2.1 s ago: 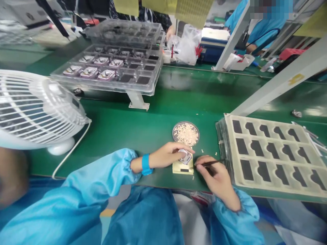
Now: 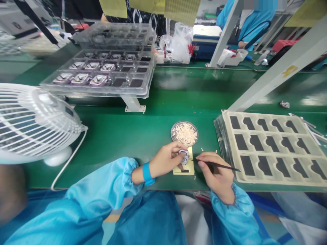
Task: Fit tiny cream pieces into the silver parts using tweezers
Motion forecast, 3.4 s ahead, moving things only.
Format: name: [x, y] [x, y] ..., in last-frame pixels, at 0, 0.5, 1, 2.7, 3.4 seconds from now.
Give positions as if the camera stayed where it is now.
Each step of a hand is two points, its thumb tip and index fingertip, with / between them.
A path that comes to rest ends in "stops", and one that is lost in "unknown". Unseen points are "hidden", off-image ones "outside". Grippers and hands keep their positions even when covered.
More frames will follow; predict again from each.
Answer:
black tweezers: [217, 165] [214, 160] [233, 170] hidden hidden
purple and silver housing: [184, 157] [184, 155] [181, 151] [177, 151] [178, 154]
left hand: [188, 156]/[187, 151] [187, 150]/[189, 148] [185, 151]/[183, 144] [185, 152]/[183, 145] [186, 154]/[181, 147]
right hand: [200, 162]/[199, 159] [201, 161]/[200, 161] [229, 174]/[218, 184] unknown

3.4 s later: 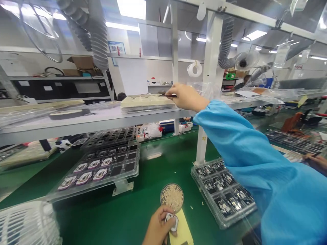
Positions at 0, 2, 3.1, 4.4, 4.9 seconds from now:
black tweezers: [170, 95] [229, 174] [229, 174] [231, 175] [235, 178]
cream tray with black pockets: [147, 101] [168, 99] stops
right hand: [170, 99]/[169, 99] [225, 176]/[227, 171] [229, 177]/[227, 174] [228, 175]/[228, 175] [229, 178]/[230, 173]

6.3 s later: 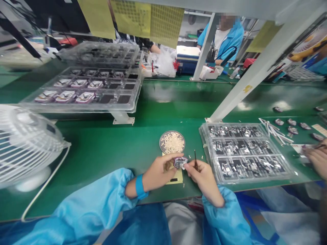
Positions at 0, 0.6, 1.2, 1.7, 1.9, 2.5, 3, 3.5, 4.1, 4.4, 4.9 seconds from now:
black tweezers: [195, 161] [196, 162] [192, 162] [196, 164] [192, 166] [186, 163] [187, 145] [195, 153] [199, 152] [200, 152] [190, 164]
purple and silver housing: [179, 163] [180, 164] [180, 162] [178, 163] [177, 162] [173, 160] [166, 145] [153, 113] [139, 116] stops
purple and silver housing: [96, 84] [96, 84] [96, 84] [96, 84] [96, 84] [96, 84] [96, 84] [96, 84] [96, 81] [96, 80] [171, 163]
small black and silver component: [183, 163] [182, 164] [180, 161] [179, 162] [177, 161] [173, 160] [166, 145] [153, 113] [139, 116] stops
left hand: [178, 170]/[184, 157] [181, 169]/[184, 157] [181, 167]/[182, 159] [177, 164]/[183, 160] [176, 164]/[182, 159] [174, 163]/[180, 157] [164, 147]/[167, 140] [158, 117]/[155, 110] unknown
right hand: [185, 165]/[188, 171] [185, 164]/[188, 169] [182, 163]/[183, 164] [186, 165]/[185, 161] [184, 165]/[183, 164] [181, 163]/[178, 161] [183, 149]/[181, 149] [190, 154]/[187, 155] [192, 157]/[191, 156] [192, 156]/[191, 159] [184, 167]/[184, 167]

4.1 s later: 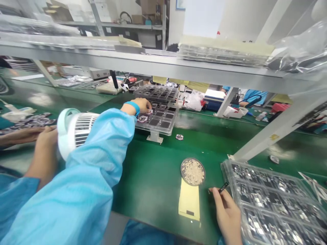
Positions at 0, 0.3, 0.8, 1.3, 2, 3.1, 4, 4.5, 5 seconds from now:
black tweezers: [222, 189] [223, 189] [211, 198] [211, 200] [224, 202] [216, 202] [216, 208] [227, 217] [225, 208]
purple and silver housing: [150, 109] [151, 108] [190, 192] [187, 189] [192, 194] [190, 194] [190, 190] [192, 190] [195, 187]
right hand: [214, 191]/[211, 191] [214, 190]/[212, 194] [205, 200]/[204, 199] [204, 202]/[203, 202] [216, 201]/[215, 202] [206, 199]/[206, 197] [204, 206]/[205, 201] [210, 206]/[213, 204] [214, 200]/[217, 199]

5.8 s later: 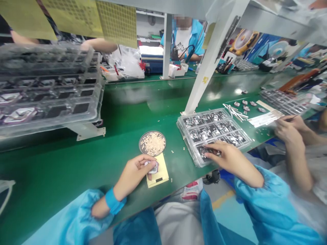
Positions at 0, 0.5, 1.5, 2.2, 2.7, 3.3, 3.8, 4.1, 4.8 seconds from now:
black tweezers: [212, 150] [200, 157] [170, 157] [169, 156] [167, 159] [170, 158] [168, 157] [167, 158] [169, 164]
purple and silver housing: [152, 167] [147, 168] [146, 163] [145, 163] [143, 165] [141, 169] stops
small black and silver component: [204, 152] [183, 160] [148, 163] [145, 163] [143, 164] [141, 168] stops
left hand: [159, 163]/[157, 163] [153, 158]/[158, 160] [157, 166]/[158, 154] [157, 168]/[157, 155] [155, 167]/[157, 156] [155, 167]/[158, 162] [156, 166]/[158, 157] stops
right hand: [206, 153]/[205, 147] [192, 160]/[195, 158] [159, 160]/[163, 170] [157, 162]/[161, 155] [155, 163]/[158, 161] [156, 164]/[160, 164] [154, 164]/[157, 164] [153, 163]/[156, 165] [160, 166]/[156, 164]

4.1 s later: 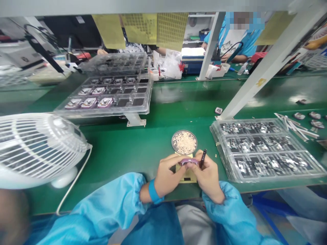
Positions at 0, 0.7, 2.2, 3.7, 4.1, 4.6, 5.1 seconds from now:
black tweezers: [202, 159] [202, 166] [217, 153] [207, 167] [218, 166] [211, 166] [209, 166]
purple and silver housing: [189, 163] [187, 161] [151, 116] stops
small black and silver component: [189, 162] [187, 161] [151, 116] stops
left hand: [188, 164]/[193, 159] [186, 163]/[192, 157] [205, 118]/[207, 113] [189, 165]/[189, 164] [188, 160]/[188, 158] [185, 162]/[189, 158] [185, 162]/[189, 158]
right hand: [188, 160]/[190, 163] [193, 165]/[190, 162] [209, 153]/[203, 160] [195, 173]/[196, 173] [204, 168]/[206, 168] [199, 166]/[200, 165] [198, 166]/[197, 165]

